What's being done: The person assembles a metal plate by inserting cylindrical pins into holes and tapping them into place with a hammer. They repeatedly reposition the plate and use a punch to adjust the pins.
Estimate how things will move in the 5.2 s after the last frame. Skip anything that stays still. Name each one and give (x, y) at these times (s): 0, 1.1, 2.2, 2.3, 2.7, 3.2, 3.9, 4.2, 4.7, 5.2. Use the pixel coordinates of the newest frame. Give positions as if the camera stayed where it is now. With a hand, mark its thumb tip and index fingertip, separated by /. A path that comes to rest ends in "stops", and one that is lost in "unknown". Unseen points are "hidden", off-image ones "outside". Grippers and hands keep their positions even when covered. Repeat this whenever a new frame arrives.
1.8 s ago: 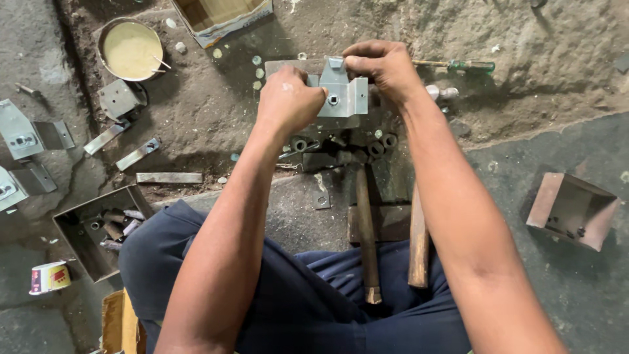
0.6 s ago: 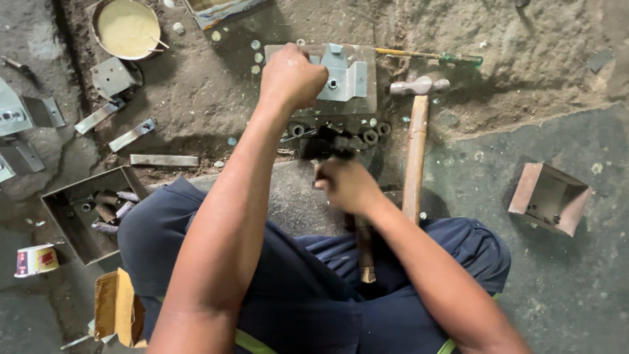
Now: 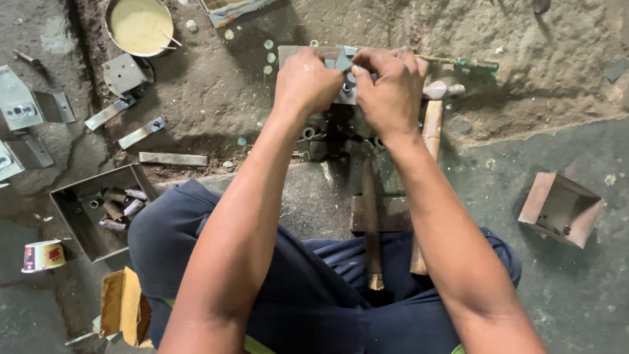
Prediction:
left hand: (332, 72)/(319, 69) (330, 76)/(318, 68) (333, 77)/(321, 70) (334, 77)/(321, 70) (337, 80)/(323, 76) (332, 83)/(325, 80) (340, 67)/(322, 64) (339, 70)/(325, 67) (337, 71)/(324, 73) (332, 69)/(321, 75)
right hand: (354, 70)/(355, 63) (343, 144)/(345, 137) (350, 104)/(362, 81) (350, 106)/(361, 77) (355, 104)/(354, 81) (351, 103)/(352, 81) (353, 101)/(355, 82) (356, 101)/(354, 84) (354, 99)/(353, 81) (410, 105)/(412, 85)

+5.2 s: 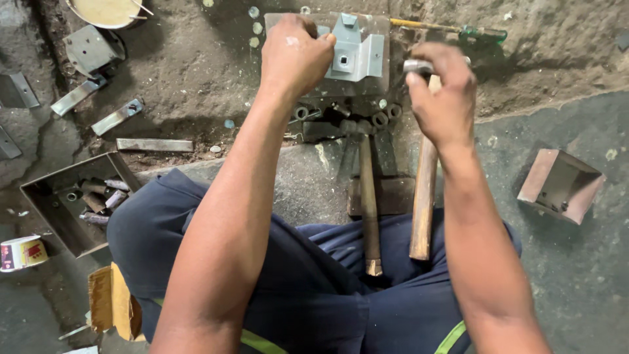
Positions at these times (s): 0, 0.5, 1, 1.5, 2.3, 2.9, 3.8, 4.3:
large ball-peen hammer: (428, 152) (428, 152) (428, 152) (428, 152) (428, 152) (428, 152) (466, 141) (432, 137)
thick cylindrical steel bushing: (379, 119) (405, 105) (436, 89) (401, 63) (348, 58) stops
right hand: (413, 80)/(414, 56) (390, 145)/(384, 114) (431, 99)/(435, 79) (394, 76)/(399, 48) (347, 72)/(350, 42) (345, 85)/(359, 27) (437, 192)/(486, 135) (412, 191)/(460, 128)

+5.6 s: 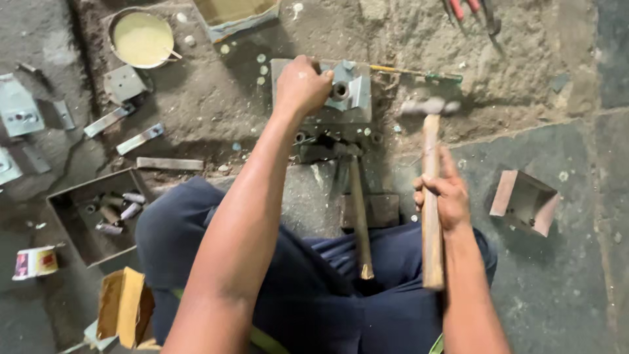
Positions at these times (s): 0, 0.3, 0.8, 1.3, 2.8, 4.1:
large ball-peen hammer: (431, 182) (407, 193) (403, 188) stops
thick cylindrical steel bushing: (340, 90) (340, 90) (391, 105) (376, 151) (376, 145) hidden
left hand: (331, 74)/(317, 76) (334, 73)/(317, 75) (333, 73)/(316, 73) (334, 73)/(319, 80) (322, 88)/(326, 69) (301, 146)/(294, 142)
right hand: (427, 183)/(439, 151) (400, 151)/(424, 126) (381, 117)/(387, 106) (377, 169)/(382, 141) (372, 84)/(371, 59) (362, 102)/(367, 101)

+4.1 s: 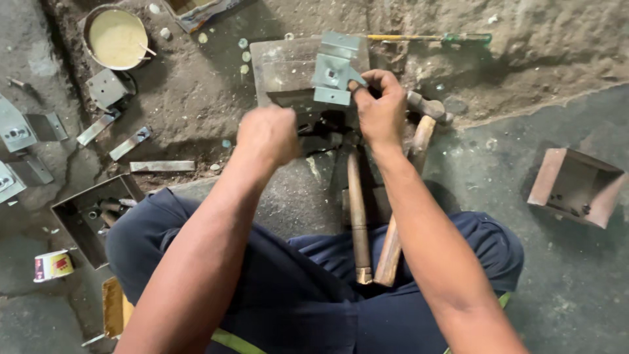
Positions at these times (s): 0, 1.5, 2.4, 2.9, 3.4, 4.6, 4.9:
bent silver metal plate: (336, 71) (351, 70) (361, 73) (361, 75) (363, 76) (344, 63) (344, 63)
large ball-peen hammer: (409, 177) (409, 177) (409, 177) (409, 177) (409, 177) (463, 129) (431, 189)
dark steel punch with rounded head: hidden (338, 38) (346, 39) (341, 38) (348, 40) (344, 38) (327, 25)
left hand: (287, 141)/(281, 137) (340, 47)/(328, 31) (346, 49)/(341, 31) (335, 48)/(333, 36) (340, 53)/(339, 40) (342, 58)/(335, 37) (326, 32)/(319, 26)
right hand: (354, 84)/(360, 82) (349, 83)/(361, 80) (345, 86)/(361, 79) (347, 86)/(358, 81) (347, 87)/(357, 82) (430, 133)/(472, 68) (415, 161)/(440, 128)

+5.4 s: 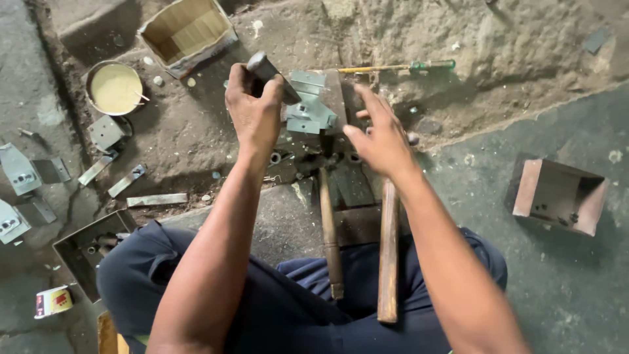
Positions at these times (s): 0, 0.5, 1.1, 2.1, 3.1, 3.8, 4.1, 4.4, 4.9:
bent silver metal plate: (309, 104) (306, 115) (297, 116) (309, 114) (308, 116) (308, 116) (308, 116) (308, 116) (296, 114)
large ball-peen hammer: (390, 214) (390, 214) (390, 214) (390, 214) (395, 203) (391, 184) (397, 203) (380, 200) (380, 200)
dark steel punch with rounded head: (272, 78) (261, 72) (262, 67) (293, 82) (293, 82) (297, 77) (293, 62) (280, 56) (290, 47)
left hand: (275, 75)/(263, 77) (263, 63)/(254, 69) (266, 59)/(253, 57) (303, 82)/(297, 70) (305, 83)/(299, 71) (309, 74)/(304, 60) (302, 64)/(300, 53) (280, 42)/(279, 44) (301, 58)/(295, 38)
right hand: (351, 129)/(360, 91) (324, 126)/(323, 131) (326, 106)/(333, 132) (321, 112)/(311, 129) (381, 199)/(394, 167) (391, 187)/(415, 135) (393, 190)/(406, 158) (357, 136)/(352, 145) (326, 106)/(320, 115)

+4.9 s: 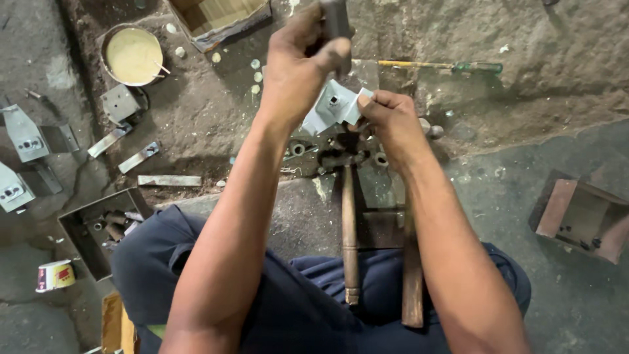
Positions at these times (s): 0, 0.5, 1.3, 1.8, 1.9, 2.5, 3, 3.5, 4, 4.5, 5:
small ball-peen hammer: (349, 221) (349, 221) (390, 205) (423, 183) (467, 161) (382, 118) (392, 97) (481, 114) (406, 74) (382, 89) (385, 92)
dark steel punch with rounded head: (336, 29) (356, 69) (362, 72) (345, 74) (344, 67) (310, 45) (334, 55) (341, 66) (336, 64) (319, 53) (320, 77)
left hand: (348, 44)/(342, 19) (367, 82)/(359, 52) (367, 93)/(362, 57) (358, 90)/(352, 57) (348, 86)/(340, 62) (326, 42)/(311, 36) (345, 64)/(336, 52) (349, 78)/(343, 53) (345, 73)/(341, 52) (330, 68)/(326, 41) (326, 88)/(324, 60)
right hand: (361, 100)/(353, 108) (361, 95)/(353, 101) (371, 205)/(401, 163) (406, 194)/(435, 144) (442, 196)/(484, 148) (358, 133)/(393, 99) (377, 108)/(401, 73) (445, 133)/(508, 76) (385, 87)/(393, 70) (357, 103)/(372, 94) (362, 99)/(376, 94)

